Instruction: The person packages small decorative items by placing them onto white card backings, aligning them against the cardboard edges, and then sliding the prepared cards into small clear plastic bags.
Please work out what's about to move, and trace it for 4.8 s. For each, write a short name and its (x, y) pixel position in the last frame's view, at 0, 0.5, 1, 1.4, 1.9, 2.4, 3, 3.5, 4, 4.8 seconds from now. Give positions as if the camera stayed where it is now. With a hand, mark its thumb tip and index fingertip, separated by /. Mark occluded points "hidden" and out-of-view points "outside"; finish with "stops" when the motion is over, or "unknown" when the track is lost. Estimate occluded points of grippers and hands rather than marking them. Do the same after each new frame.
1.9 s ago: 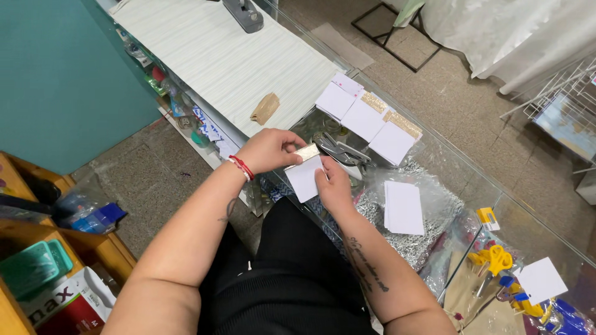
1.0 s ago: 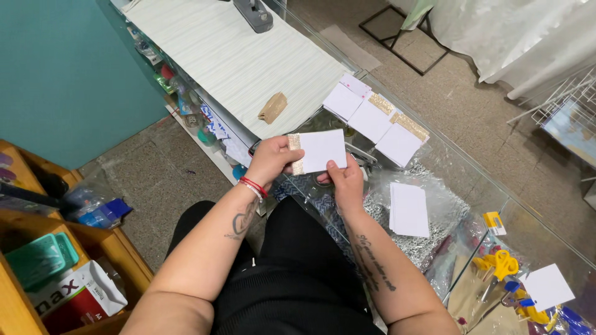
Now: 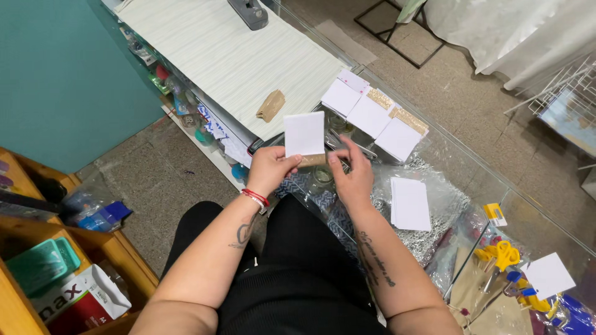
white card pad with gold glitter header: (304, 139) (289, 129) (284, 117) (301, 123) (306, 125) (304, 126) (303, 123) (276, 115) (282, 120) (307, 130)
black and metal plier stapler: (343, 148) (336, 149) (309, 161) (321, 161) (327, 160) (327, 162) (329, 163) (321, 162) (322, 158) (328, 161)
left hand: (298, 158)/(297, 157) (287, 150)/(285, 149) (287, 140)/(287, 140) (302, 143)/(302, 146) (308, 147)/(308, 150) (311, 148)/(307, 147) (311, 147)/(307, 144) (278, 138)/(274, 132) (287, 142)/(276, 129) (294, 149)/(291, 138)
right hand: (330, 154)/(339, 136) (330, 160)/(353, 142) (305, 171)/(314, 156) (307, 170)/(319, 159) (315, 166)/(324, 169) (316, 167)/(324, 172) (314, 169)/(327, 159) (307, 176)/(325, 161) (311, 176)/(333, 155) (316, 161)/(338, 141)

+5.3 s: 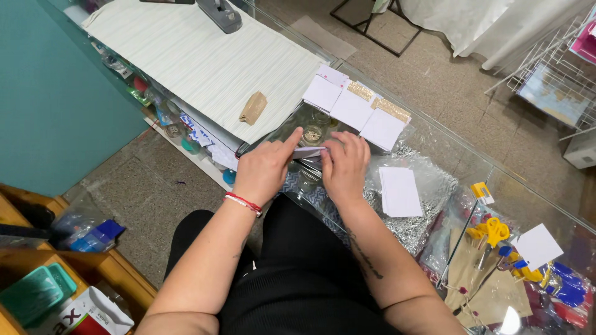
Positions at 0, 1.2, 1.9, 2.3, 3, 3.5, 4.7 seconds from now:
white card pad with gold glitter header: (309, 151) (325, 87) stops
left hand: (287, 155)/(302, 130) (274, 158)/(279, 152) (280, 162)/(283, 156) (312, 183)/(315, 178) (317, 183)/(321, 169) stops
right hand: (321, 151)/(324, 147) (323, 99)/(346, 91) (391, 162)/(384, 151) (404, 191)/(400, 171) (409, 183)/(412, 178) (407, 183)/(407, 175) (406, 182)/(403, 173)

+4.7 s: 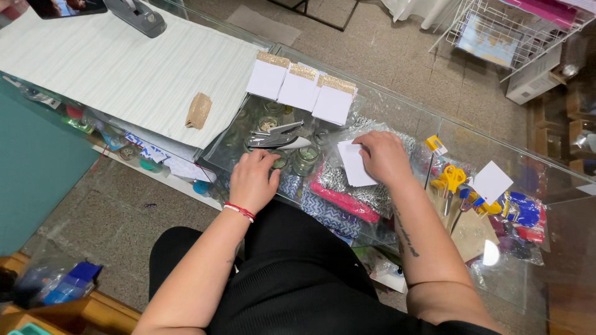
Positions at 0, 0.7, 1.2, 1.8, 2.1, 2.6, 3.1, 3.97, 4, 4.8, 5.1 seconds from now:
small stack of white cards: (356, 162) (356, 163) (356, 163) (293, 178) (294, 156) (282, 153) (293, 162) (268, 154) stops
left hand: (277, 173)/(277, 160) (276, 172)/(277, 160) (277, 173)/(278, 160) (306, 178)/(309, 167) (293, 164)/(295, 156) (291, 158)/(286, 156) (294, 164)/(290, 156) (267, 159)/(258, 150) (267, 159)/(258, 150) (201, 121)/(185, 106) (191, 117)/(181, 104)
right hand: (362, 152)/(358, 144) (360, 152)/(357, 144) (362, 153)/(363, 149) (305, 175)/(296, 173) (348, 155)/(339, 138) (360, 162)/(359, 147) (314, 139)/(307, 134) (278, 158)/(270, 146) stops

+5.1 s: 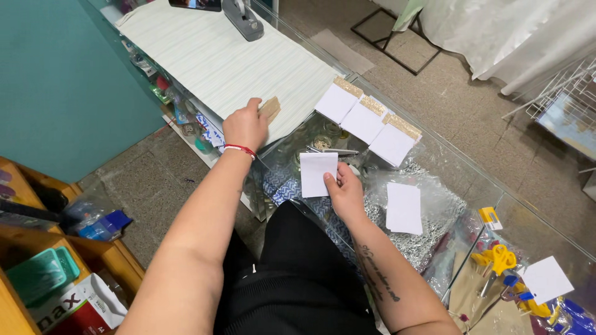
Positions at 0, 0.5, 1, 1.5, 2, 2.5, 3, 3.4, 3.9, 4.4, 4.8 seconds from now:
black and metal plier stapler: (341, 154) (341, 154) (341, 154) (341, 154) (341, 154) (341, 154) (316, 160) (313, 164) (316, 164) (322, 165) (321, 165)
small stack of white cards: (319, 174) (321, 179) (320, 182) (322, 155) (337, 146) (317, 145) (282, 124) (281, 119) (294, 118) (301, 121) (301, 121)
folded gold glitter cardboard strip: (269, 110) (323, 156) (318, 160) (299, 150) (318, 163) (312, 168) (287, 148) (290, 143) (309, 143) (315, 145) (315, 144)
left hand: (262, 117)/(258, 103) (311, 153)/(316, 146) (311, 163)/(315, 155) (298, 148)/(301, 142) (317, 163)/(319, 155) (303, 167)/(300, 166) (280, 149)/(279, 148) (283, 146)/(282, 145) (300, 147)/(299, 148) (308, 147)/(306, 150) (309, 149)/(306, 148)
right hand: (328, 173)/(325, 166) (330, 171)/(327, 163) (327, 173)/(324, 165) (333, 166)/(347, 152) (330, 169)/(325, 172) (321, 172)/(326, 172) (313, 169)/(329, 147) (307, 174)/(323, 157) (311, 169)/(314, 161) (318, 168)/(322, 173) (318, 167)/(321, 172)

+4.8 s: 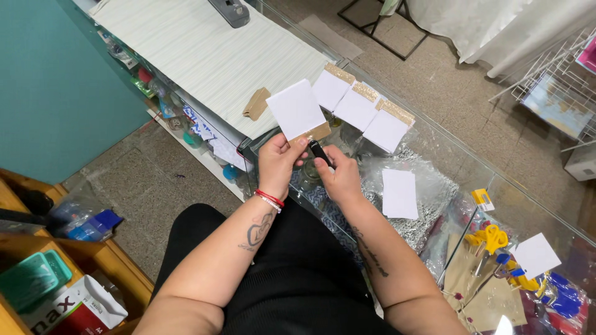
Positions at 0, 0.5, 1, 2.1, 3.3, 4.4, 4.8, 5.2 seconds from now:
black and metal plier stapler: (320, 154) (322, 154) (319, 154) (365, 150) stops
small stack of white cards: (296, 110) (277, 108) (281, 110) (347, 130) (390, 127) stops
folded gold glitter cardboard strip: (312, 134) (295, 129) (288, 136) (345, 114) (400, 110) stops
small stack of white cards: hidden hidden hidden hidden hidden (400, 194) (334, 172) (324, 160)
left hand: (306, 139)/(303, 138) (288, 131)/(286, 128) (284, 135)/(279, 131) (298, 145)/(299, 125) (324, 186)/(330, 179) (329, 187)/(334, 176) (339, 175)/(343, 170) (322, 169)/(324, 156)
right hand: (316, 157)/(319, 162) (314, 163)/(322, 151) (310, 167)/(328, 154) (364, 138)/(361, 139) (406, 164)/(403, 161) (407, 178)/(403, 173) (348, 170)/(339, 161) (332, 183)/(343, 152)

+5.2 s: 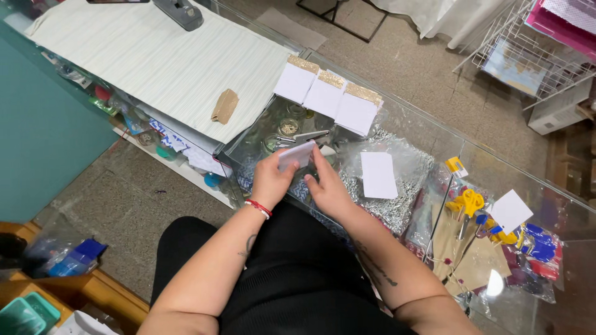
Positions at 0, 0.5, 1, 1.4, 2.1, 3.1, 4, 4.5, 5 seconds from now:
small stack of white cards: (297, 155) (292, 153) (293, 154) (294, 154) (294, 155) (288, 153) stops
left hand: (297, 164)/(297, 151) (295, 157)/(291, 155) (296, 158)/(292, 156) (295, 158)/(291, 157) (296, 159)/(291, 158) (276, 162)/(283, 146) (270, 159)/(275, 151) (225, 116)/(222, 110) (217, 108)/(213, 103)
right hand: (308, 177)/(315, 144) (378, 176)/(370, 153) (380, 175)/(375, 153) (378, 175)/(372, 154) (377, 175)/(376, 156) (296, 154)/(306, 123) (290, 161)/(284, 149) (294, 151)/(292, 142) (293, 152)/(290, 145)

